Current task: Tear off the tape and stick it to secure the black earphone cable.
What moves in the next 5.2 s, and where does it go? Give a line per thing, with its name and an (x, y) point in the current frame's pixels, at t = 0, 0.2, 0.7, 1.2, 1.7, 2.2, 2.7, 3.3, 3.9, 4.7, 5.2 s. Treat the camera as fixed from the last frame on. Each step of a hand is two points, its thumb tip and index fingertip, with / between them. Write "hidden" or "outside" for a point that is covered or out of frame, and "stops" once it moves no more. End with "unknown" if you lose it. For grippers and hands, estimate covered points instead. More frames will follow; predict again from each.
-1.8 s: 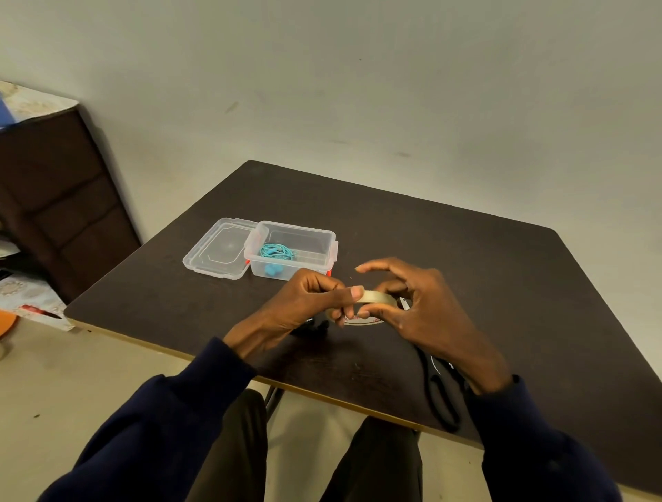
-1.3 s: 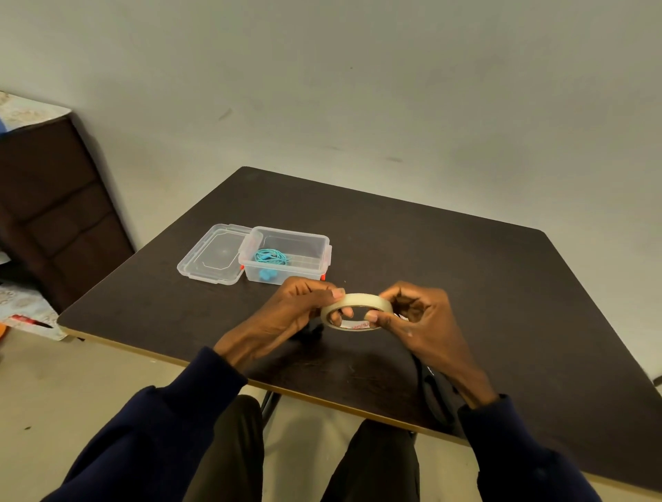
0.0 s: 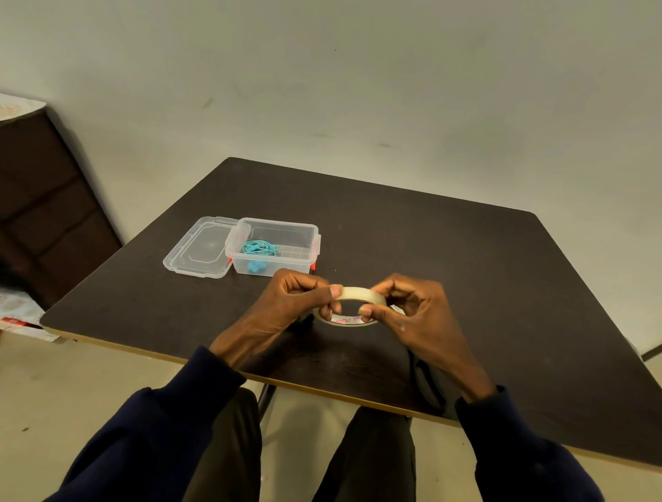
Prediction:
roll of clear tape: (350, 306) (352, 307) (355, 311) (359, 309) (357, 306) (357, 308) (355, 309) (355, 316) (352, 312) (358, 305) (375, 303)
left hand: (338, 287)/(344, 298) (346, 293)/(345, 305) (335, 300)/(347, 307) (343, 300)/(347, 310) (331, 297)/(348, 302) (348, 296)/(352, 309) (345, 298)/(348, 310) (332, 310)/(351, 309) (327, 304)/(351, 303) (329, 297)/(348, 305) (350, 297)/(367, 298)
right hand: (362, 309)/(362, 297) (357, 311)/(357, 298) (365, 310)/(365, 293) (359, 314)/(354, 299) (368, 315)/(367, 296) (366, 314)/(367, 302) (357, 314)/(357, 303) (364, 313)/(364, 298) (366, 315)/(364, 294) (375, 303)/(368, 293) (390, 302)/(386, 284)

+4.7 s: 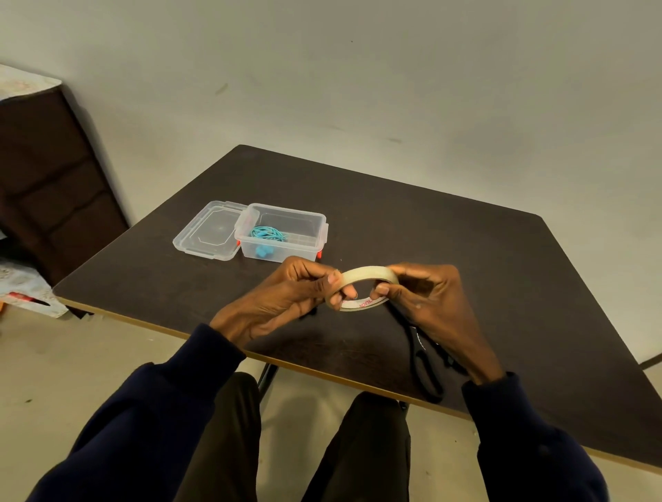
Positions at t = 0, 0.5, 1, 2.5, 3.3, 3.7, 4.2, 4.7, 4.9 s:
roll of clear tape: (363, 289) (379, 288) (378, 297) (376, 303) (380, 304) stops
left hand: (336, 279)/(354, 288) (356, 281)/(372, 283) (365, 287)/(369, 301) (367, 293)/(364, 304) (369, 298)/(361, 307) (373, 300)/(368, 311) (366, 302)/(366, 312) (358, 306)/(366, 313) (369, 305)/(369, 313)
right hand: (380, 288)/(373, 279) (394, 289)/(391, 271) (391, 296)/(385, 279) (376, 308)/(377, 293) (390, 313)/(394, 293) (380, 315)/(381, 299) (384, 314)/(384, 297) (382, 314)/(380, 297) (374, 315)/(374, 302)

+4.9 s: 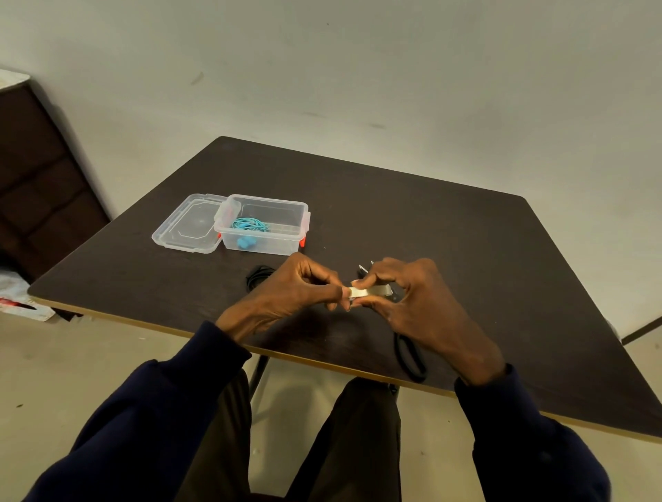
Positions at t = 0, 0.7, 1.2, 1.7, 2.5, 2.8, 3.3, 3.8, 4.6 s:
roll of clear tape: (362, 293) (358, 294) (360, 293) (363, 292) (353, 285) (354, 287) (337, 281) (341, 280) (344, 285)
left hand: (348, 291)/(349, 299) (339, 286)/(343, 297) (346, 288)/(342, 298) (352, 285)/(349, 300) (337, 272)/(345, 281) (345, 280)/(342, 287) (330, 263)/(334, 273) (323, 266)/(331, 277) (335, 275)/(333, 287)
right hand: (354, 300)/(354, 287) (368, 299)/(362, 288) (363, 296)/(354, 283) (359, 293)/(349, 296) (363, 286)/(356, 278) (353, 288)/(347, 279) (348, 285)/(343, 261) (355, 285)/(355, 269) (344, 288)/(344, 274)

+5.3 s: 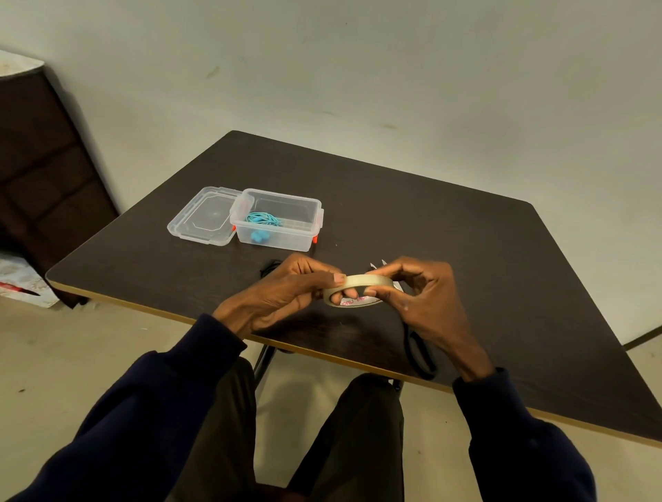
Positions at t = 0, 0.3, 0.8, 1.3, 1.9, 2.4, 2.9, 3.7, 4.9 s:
right hand: (370, 289)/(369, 272) (371, 288)/(371, 271) (374, 288)/(374, 272) (371, 290)/(369, 271) (377, 283)/(374, 264) (370, 288)/(369, 268) (364, 290)/(363, 274) (377, 286)/(375, 269) (386, 285)/(384, 265)

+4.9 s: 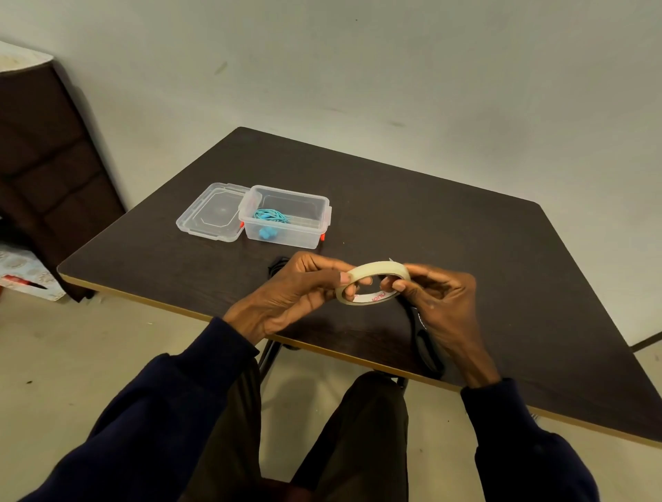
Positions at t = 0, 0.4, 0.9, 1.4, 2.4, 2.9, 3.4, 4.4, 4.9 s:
roll of clear tape: (371, 283) (363, 287) (364, 289) (367, 290) (367, 293) (358, 294) (354, 286) (349, 266) (345, 260)
left hand: (349, 280)/(364, 275) (353, 276)/(362, 287) (359, 278)/(362, 285) (350, 279)/(356, 287) (351, 284)/(356, 293) (334, 273)/(355, 262) (342, 258)/(345, 244) (338, 279)/(333, 244) (336, 273)/(331, 243)
right hand: (395, 283)/(393, 263) (379, 284)/(374, 264) (369, 292)/(362, 271) (379, 295)/(374, 279) (376, 293)/(370, 279) (381, 291)/(379, 259) (370, 283)/(375, 252) (371, 290)/(376, 260) (375, 274)/(373, 252)

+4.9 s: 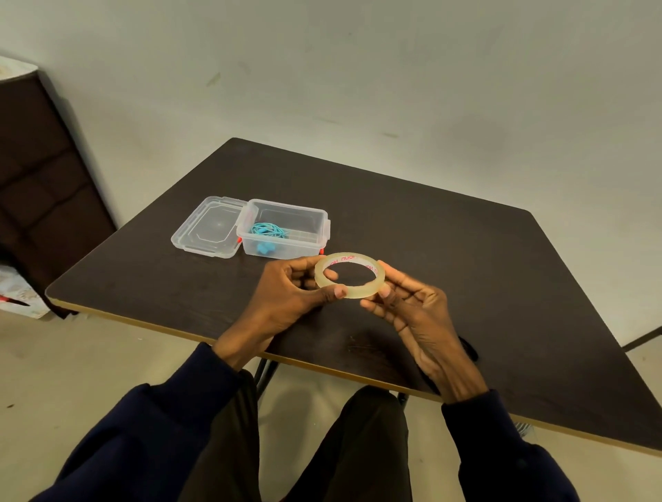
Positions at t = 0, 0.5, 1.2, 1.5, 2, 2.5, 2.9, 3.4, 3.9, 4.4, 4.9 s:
roll of clear tape: (350, 275) (341, 284) (320, 273) (320, 269) (312, 275) (307, 272) (321, 288) (324, 288) (329, 279) stops
left hand: (342, 289)/(335, 259) (326, 256)/(336, 246) (303, 254)/(307, 246) (303, 250)/(309, 242) (293, 244)/(311, 245) (281, 246)/(298, 241) (307, 249)/(320, 256) (316, 251)/(326, 262) (324, 269)/(334, 275) (319, 264)/(328, 276) (318, 268)/(329, 271)
right hand: (381, 290)/(377, 267) (374, 270)/(362, 257) (345, 274)/(351, 252) (321, 295)/(348, 247) (323, 300)/(341, 257) (322, 290)/(334, 256) (338, 261)/(327, 247) (339, 259)/(326, 255) (345, 266)/(335, 258) stops

